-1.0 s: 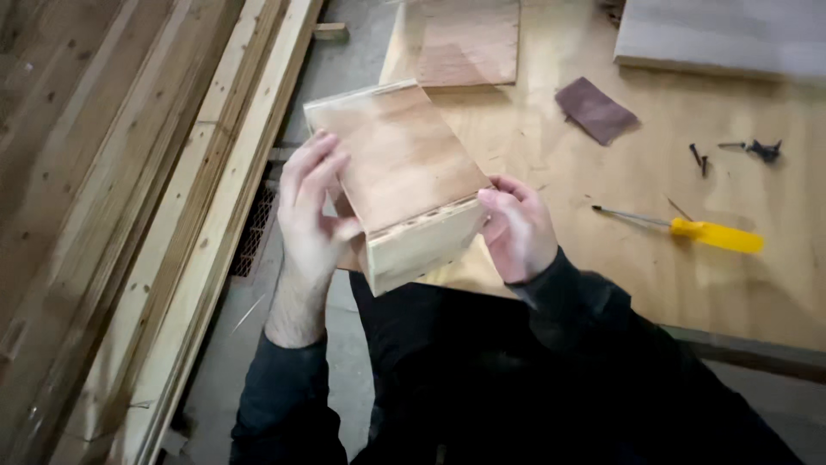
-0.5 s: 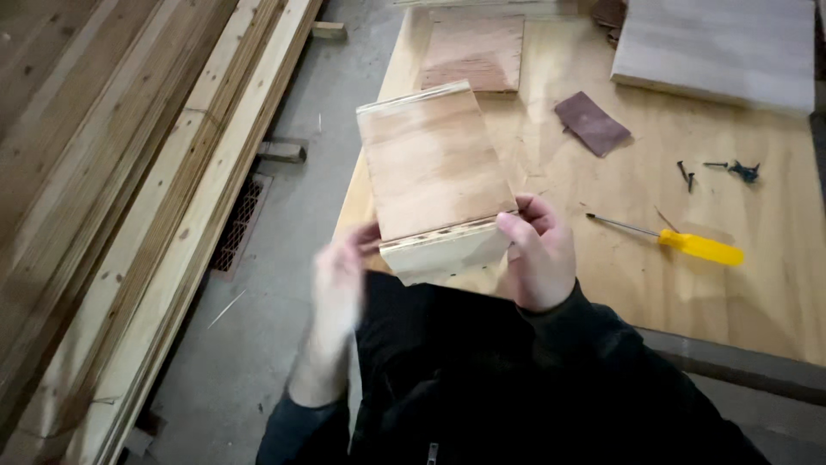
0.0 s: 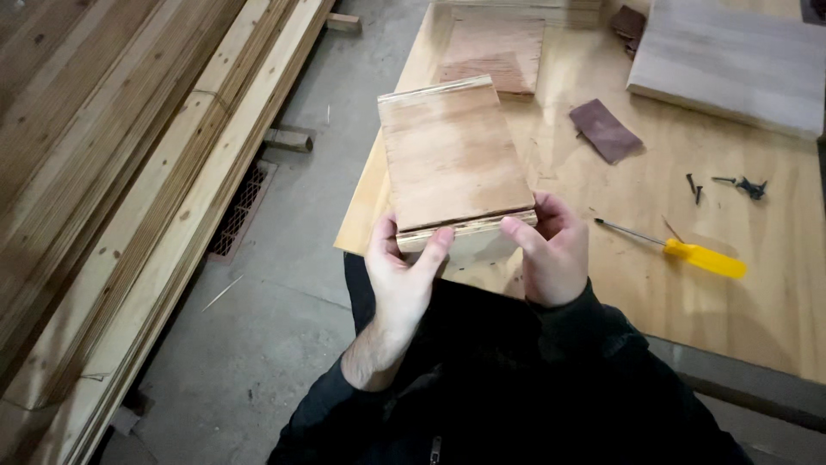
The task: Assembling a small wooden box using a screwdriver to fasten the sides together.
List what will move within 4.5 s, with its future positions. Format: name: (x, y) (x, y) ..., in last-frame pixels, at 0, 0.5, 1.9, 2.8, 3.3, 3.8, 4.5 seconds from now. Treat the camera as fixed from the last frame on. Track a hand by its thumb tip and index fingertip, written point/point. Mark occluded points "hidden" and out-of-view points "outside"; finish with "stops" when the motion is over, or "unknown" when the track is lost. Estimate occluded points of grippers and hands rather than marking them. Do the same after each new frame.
left hand: (450, 231)/(419, 210) (446, 234)/(412, 205) (446, 233)/(413, 210) (442, 232)/(411, 210) stops
right hand: (499, 224)/(513, 205) (496, 221)/(511, 192) (500, 224)/(509, 204) (495, 224)/(506, 204) (527, 188)/(508, 209) (535, 199)/(520, 219) (511, 207)/(509, 216)

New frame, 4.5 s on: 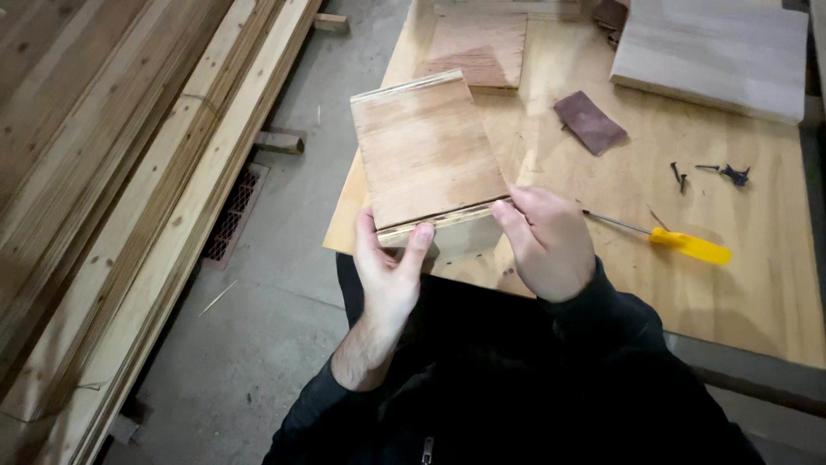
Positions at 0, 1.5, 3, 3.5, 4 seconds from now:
small open plywood box: (431, 165) (432, 165) (439, 165) (442, 154) (458, 153)
left hand: (425, 224)/(393, 205) (426, 225)/(395, 210) (436, 225)/(402, 209) (496, 215)/(451, 182) (502, 244)/(486, 207)
right hand: (498, 201)/(497, 210) (495, 202)/(514, 228) (509, 205)/(521, 229) (514, 240)/(505, 244) (553, 256)/(550, 243)

